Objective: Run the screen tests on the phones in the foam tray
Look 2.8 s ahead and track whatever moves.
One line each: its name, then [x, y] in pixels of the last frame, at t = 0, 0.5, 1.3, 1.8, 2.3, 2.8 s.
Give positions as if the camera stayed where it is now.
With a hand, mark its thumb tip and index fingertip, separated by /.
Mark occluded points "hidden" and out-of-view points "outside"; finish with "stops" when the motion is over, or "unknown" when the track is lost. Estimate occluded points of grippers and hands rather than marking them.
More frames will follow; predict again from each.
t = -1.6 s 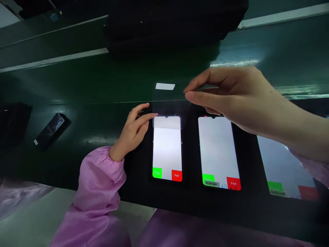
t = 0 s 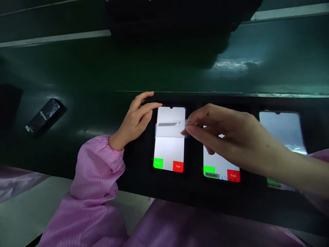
left hand: [152, 110]/[161, 106] [141, 138]/[150, 127] [175, 180]/[194, 173] [255, 190]/[289, 183] [191, 158]/[194, 134] [213, 143]/[213, 128]
right hand: [186, 128]/[188, 128] [189, 131]/[182, 128] outside outside outside outside

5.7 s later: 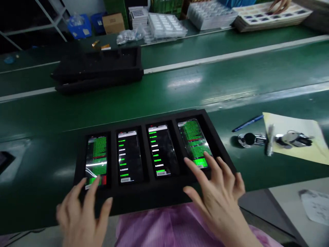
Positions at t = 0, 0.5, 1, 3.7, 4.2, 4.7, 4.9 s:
left hand: [105, 200]/[98, 179] [126, 154]/[124, 144] [72, 179]/[58, 164] [91, 190]/[88, 177] unknown
right hand: [186, 186]/[186, 163] [163, 149]/[165, 136] [231, 155]/[226, 140] [213, 159]/[202, 154] [215, 158]/[202, 153] [211, 153]/[201, 146] [183, 158]/[176, 147]

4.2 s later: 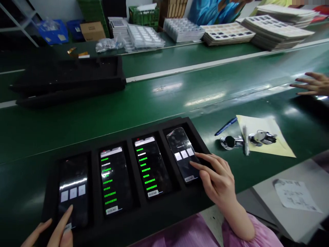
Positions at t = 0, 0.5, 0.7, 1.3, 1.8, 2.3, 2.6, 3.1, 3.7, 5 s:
right hand: [202, 167]/[190, 163] [199, 163]/[189, 155] [172, 173]/[164, 162] [165, 184]/[152, 177] [162, 188]/[156, 178] [162, 183]/[156, 176] [160, 184]/[156, 177] [149, 186]/[147, 169] [211, 163]/[195, 155] [212, 177]/[196, 167]

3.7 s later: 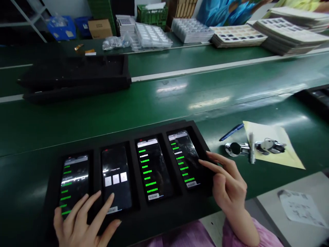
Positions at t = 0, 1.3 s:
left hand: [112, 213]/[112, 196] [114, 204]/[109, 186]
right hand: [215, 170]/[199, 161] [215, 185]/[199, 174]

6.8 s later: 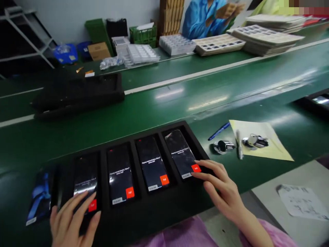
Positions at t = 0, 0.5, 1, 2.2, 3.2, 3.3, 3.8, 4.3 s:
left hand: [93, 210]/[92, 193] [107, 222]/[105, 212] unknown
right hand: [206, 178]/[193, 175] [198, 183]/[184, 176] [156, 206]/[147, 187] [177, 153]/[167, 144] [172, 144]/[170, 138] [171, 143]/[169, 136] [174, 148]/[170, 143] [173, 150]/[168, 141]

